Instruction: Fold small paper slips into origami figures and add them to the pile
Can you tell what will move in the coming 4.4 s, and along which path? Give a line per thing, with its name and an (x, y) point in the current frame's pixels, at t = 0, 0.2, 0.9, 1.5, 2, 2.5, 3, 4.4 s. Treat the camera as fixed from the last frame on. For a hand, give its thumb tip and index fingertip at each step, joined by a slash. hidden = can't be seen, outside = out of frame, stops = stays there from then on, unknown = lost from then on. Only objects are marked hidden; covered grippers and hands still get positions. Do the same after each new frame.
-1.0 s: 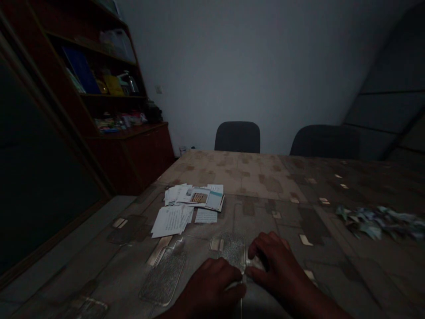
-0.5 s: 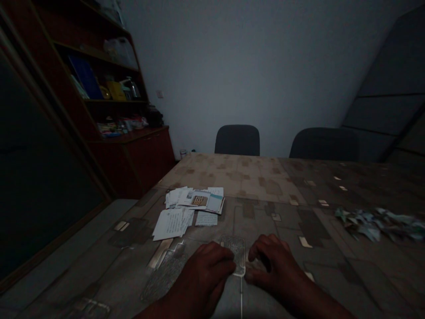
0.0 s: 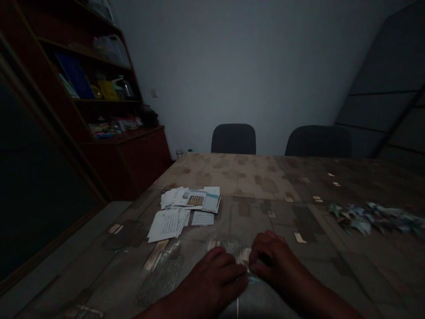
left hand: (245, 289)/(249, 286) (242, 290)/(250, 285) (238, 285)/(250, 284) (252, 295)/(251, 269) (250, 268)/(250, 274) (246, 277)/(244, 283) (251, 276)/(245, 282) (244, 269)/(245, 269)
right hand: (255, 265)/(253, 269) (257, 271)/(251, 267) (261, 271)/(250, 270) (266, 276)/(257, 273) (263, 279)/(261, 280) (262, 280)/(261, 291) (262, 272)/(261, 285) (258, 273)/(261, 284)

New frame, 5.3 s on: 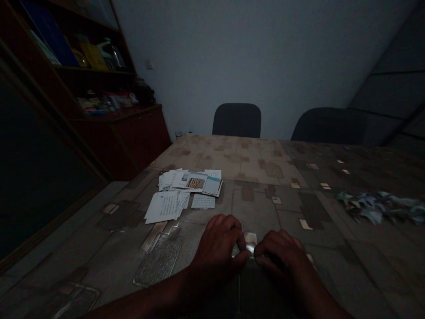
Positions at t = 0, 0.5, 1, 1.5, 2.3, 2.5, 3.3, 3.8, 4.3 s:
small folded paper slip: (250, 251) (251, 252) (253, 257) (254, 253) (251, 254) (251, 259) (251, 266) (248, 265) (254, 263)
left hand: (245, 250)/(244, 248) (243, 250)/(246, 246) (245, 261)/(249, 262) (241, 263)/(252, 260) (237, 262)/(246, 257) (239, 262)/(247, 259) (238, 262)/(252, 259) (238, 261)/(251, 258) (235, 274)/(251, 272)
right hand: (257, 256)/(257, 261) (261, 259)/(254, 261) (272, 255)/(271, 268) (260, 256)/(258, 263) (265, 248)/(252, 245) (262, 254)/(256, 259) (260, 265)/(256, 267) (257, 267)/(257, 271) (259, 263)/(256, 263)

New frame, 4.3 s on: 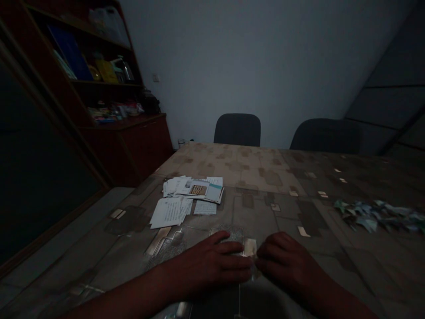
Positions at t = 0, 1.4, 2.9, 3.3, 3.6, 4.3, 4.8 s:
left hand: (236, 280)/(251, 277) (234, 280)/(257, 280) (240, 287)/(256, 286) (240, 287)/(255, 282) (242, 286)/(254, 282) (241, 285)/(255, 281) (233, 273)/(249, 274)
right hand: (258, 268)/(256, 268) (261, 264)/(260, 269) (265, 257)/(262, 255) (261, 256)/(260, 254) (258, 258)/(258, 255) (258, 255)/(257, 256) (259, 262)/(256, 258)

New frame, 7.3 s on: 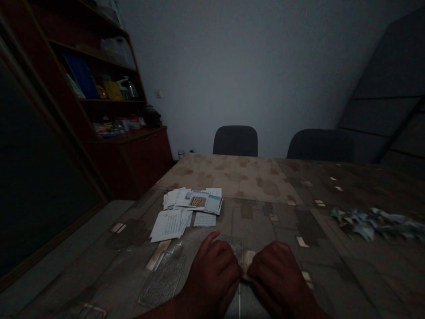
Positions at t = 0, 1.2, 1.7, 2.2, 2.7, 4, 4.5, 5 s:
left hand: (235, 274)/(242, 278) (228, 278)/(252, 287) (224, 276)/(253, 281) (232, 282)/(253, 287) (236, 287)/(250, 285) stops
right hand: (253, 273)/(252, 280) (258, 269)/(256, 277) (259, 270)/(257, 276) (259, 270)/(257, 275) (259, 270)/(258, 277) (259, 277)/(256, 283) (258, 280)/(251, 282) (260, 272)/(256, 267)

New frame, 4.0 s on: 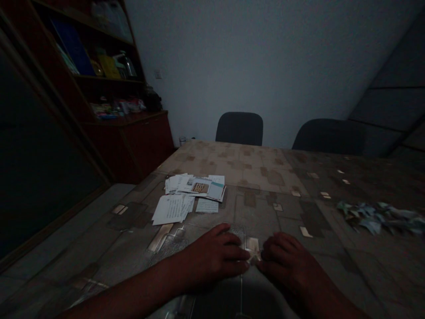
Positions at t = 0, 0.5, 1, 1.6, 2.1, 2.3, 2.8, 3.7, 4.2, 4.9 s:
small folded paper slip: (254, 261) (253, 260) (250, 259) (248, 257) (247, 254) (247, 259) (247, 266) (253, 266) stops
left hand: (239, 270)/(249, 271) (239, 272)/(251, 272) (237, 271)/(251, 272) (241, 266)/(245, 246) (244, 259)/(235, 263) (247, 271)/(239, 276) (250, 258)/(244, 244) (250, 272)/(247, 277) (246, 269)/(244, 274) (248, 266)/(246, 269)
right hand: (261, 263)/(257, 268) (259, 265)/(252, 267) (261, 258)/(258, 253) (258, 255)/(260, 261) (254, 257)/(257, 262) (256, 255)/(257, 262) (252, 259)/(256, 267) (257, 255)/(253, 257) (259, 270)/(262, 279) (264, 272)/(260, 276)

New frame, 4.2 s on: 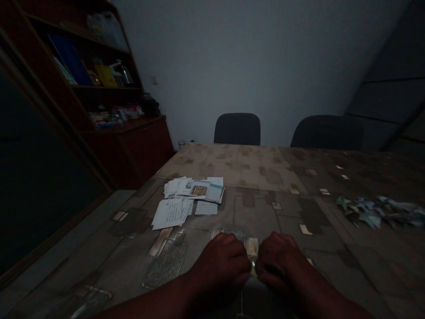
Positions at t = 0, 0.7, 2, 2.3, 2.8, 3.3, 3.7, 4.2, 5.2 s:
left hand: (247, 269)/(245, 275) (249, 267)/(246, 270) (239, 260)/(241, 257) (245, 275)/(252, 272) (245, 276)/(252, 273) (245, 277)/(253, 273) (249, 277)/(250, 266) (248, 270)/(249, 265) (245, 267)/(246, 264)
right hand: (260, 270)/(263, 279) (265, 272)/(261, 276) (266, 270)/(258, 267) (265, 271)/(257, 268) (264, 264)/(263, 272) (262, 272)/(259, 280) (261, 275)/(259, 283) (259, 272)/(263, 279) (257, 266)/(254, 270)

